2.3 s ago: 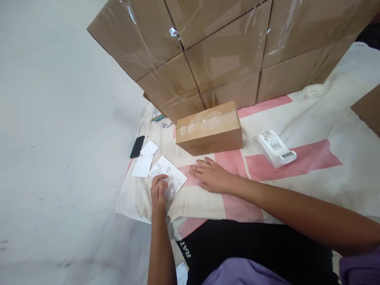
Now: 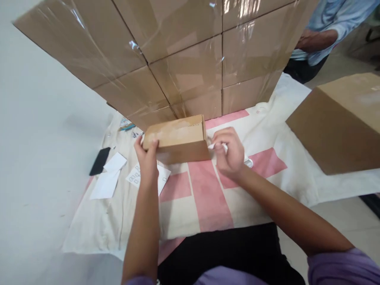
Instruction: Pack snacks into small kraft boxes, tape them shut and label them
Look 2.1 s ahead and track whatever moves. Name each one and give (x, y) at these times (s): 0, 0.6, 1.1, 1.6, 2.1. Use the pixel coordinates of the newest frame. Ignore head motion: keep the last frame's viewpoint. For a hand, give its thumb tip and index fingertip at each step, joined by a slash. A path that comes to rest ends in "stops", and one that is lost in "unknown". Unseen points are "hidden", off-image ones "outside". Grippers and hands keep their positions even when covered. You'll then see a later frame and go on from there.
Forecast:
small white label sticker: (211, 146) (193, 155) (191, 159) stops
left hand: (154, 141)/(145, 137) (155, 124)/(157, 124) (157, 124)/(159, 124) (158, 127)/(157, 125) (158, 128)/(158, 124)
right hand: (213, 146)/(210, 149) (197, 155)/(197, 157) (192, 159)/(194, 162) (191, 160)/(196, 163) (188, 163)/(204, 158)

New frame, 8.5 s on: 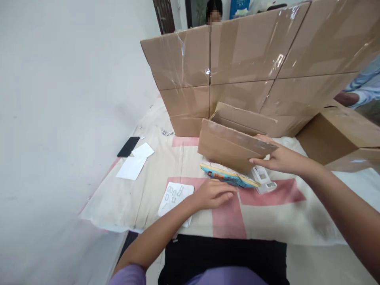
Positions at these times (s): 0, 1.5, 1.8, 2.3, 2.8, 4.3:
small kraft box: (236, 142) (226, 144) (226, 144) (222, 149) (221, 152) (222, 157)
white label sheet: (175, 201) (148, 155) (146, 157) stops
blue snack packet: (229, 175) (229, 175) (219, 172) (214, 163) (209, 154) hidden
left hand: (233, 196)/(239, 192) (154, 151)/(154, 145) (196, 146)/(191, 131) (199, 152)/(200, 143) (201, 162)/(198, 157) (197, 153)/(200, 141)
right hand: (248, 156)/(245, 144) (213, 196)/(208, 195) (229, 181)/(226, 170) unknown

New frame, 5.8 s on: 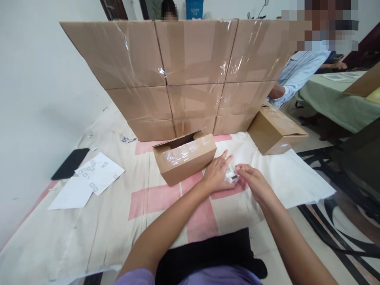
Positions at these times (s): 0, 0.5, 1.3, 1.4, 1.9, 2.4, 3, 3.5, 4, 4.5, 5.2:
small kraft box: (185, 158) (185, 158) (185, 158) (185, 158) (185, 158) (185, 158) (185, 158) (177, 153) (177, 151) (176, 148) (174, 147)
strip of clear tape: hidden (236, 184) (236, 184) (236, 185) (236, 191) (209, 185) (193, 161) (158, 147) (157, 146) (159, 151) (160, 154)
left hand: (235, 184)/(232, 156) (238, 186)/(233, 157) (238, 185)/(234, 162) (237, 186)/(234, 162) (231, 189)/(232, 176) (209, 189)/(207, 184) (186, 161)/(188, 166) (151, 138)/(147, 149) (154, 140)/(150, 148) (159, 152)/(151, 150) (158, 143)/(157, 148)
right hand: (235, 170)/(239, 176) (235, 181)/(246, 191) (235, 186)/(246, 190) (234, 186)/(245, 190) (239, 193)/(244, 203) (213, 191)/(211, 193) (202, 175)/(200, 155) (175, 155)/(176, 141) stops

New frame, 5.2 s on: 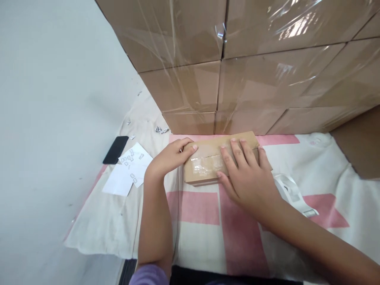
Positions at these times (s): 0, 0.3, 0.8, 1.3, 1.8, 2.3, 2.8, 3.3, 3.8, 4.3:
white label sheet: (135, 163) (135, 163) (143, 164) (139, 159) (143, 150) (147, 143) (147, 149) stops
left hand: (199, 150)/(196, 152) (198, 150)/(197, 150) (136, 153)/(137, 154) (150, 170)/(147, 161) (153, 166)/(152, 160) (153, 164)/(150, 160) (146, 165)/(148, 161) (148, 164)/(147, 160) (146, 165)/(148, 162) (149, 165)/(149, 165)
right hand: (219, 170)/(223, 148) (219, 169)/(223, 147) (164, 224)/(150, 209) (156, 167)/(152, 155) (155, 161)/(153, 150) (156, 160)/(159, 148) (150, 162)/(153, 163) (147, 162)/(153, 166) (147, 160)/(154, 165) (149, 159)/(155, 165)

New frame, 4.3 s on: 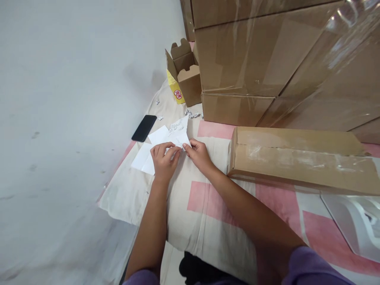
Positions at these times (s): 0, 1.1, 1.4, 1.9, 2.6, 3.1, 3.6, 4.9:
small kraft box: (300, 159) (300, 159) (300, 159) (300, 159) (290, 155) (280, 167) (277, 165) (270, 184)
white label sheet: (178, 134) (177, 133) (148, 139) (128, 141) stops
small white label sticker: hidden (179, 149) (185, 146) (183, 156) outside (315, 210) (315, 209) hidden
left hand: (179, 150)/(179, 150) (174, 151)/(171, 148) (172, 148)/(165, 140) (164, 148)/(160, 142) (256, 138)/(257, 110) (248, 134)/(257, 112) (246, 134)/(255, 115) (251, 145)/(262, 125)
right hand: (182, 143)/(186, 151) (181, 149)/(180, 147) (186, 145)/(183, 148) (180, 155)/(180, 157) outside (327, 211)/(317, 211) (323, 209)/(319, 212) (296, 229)/(303, 192)

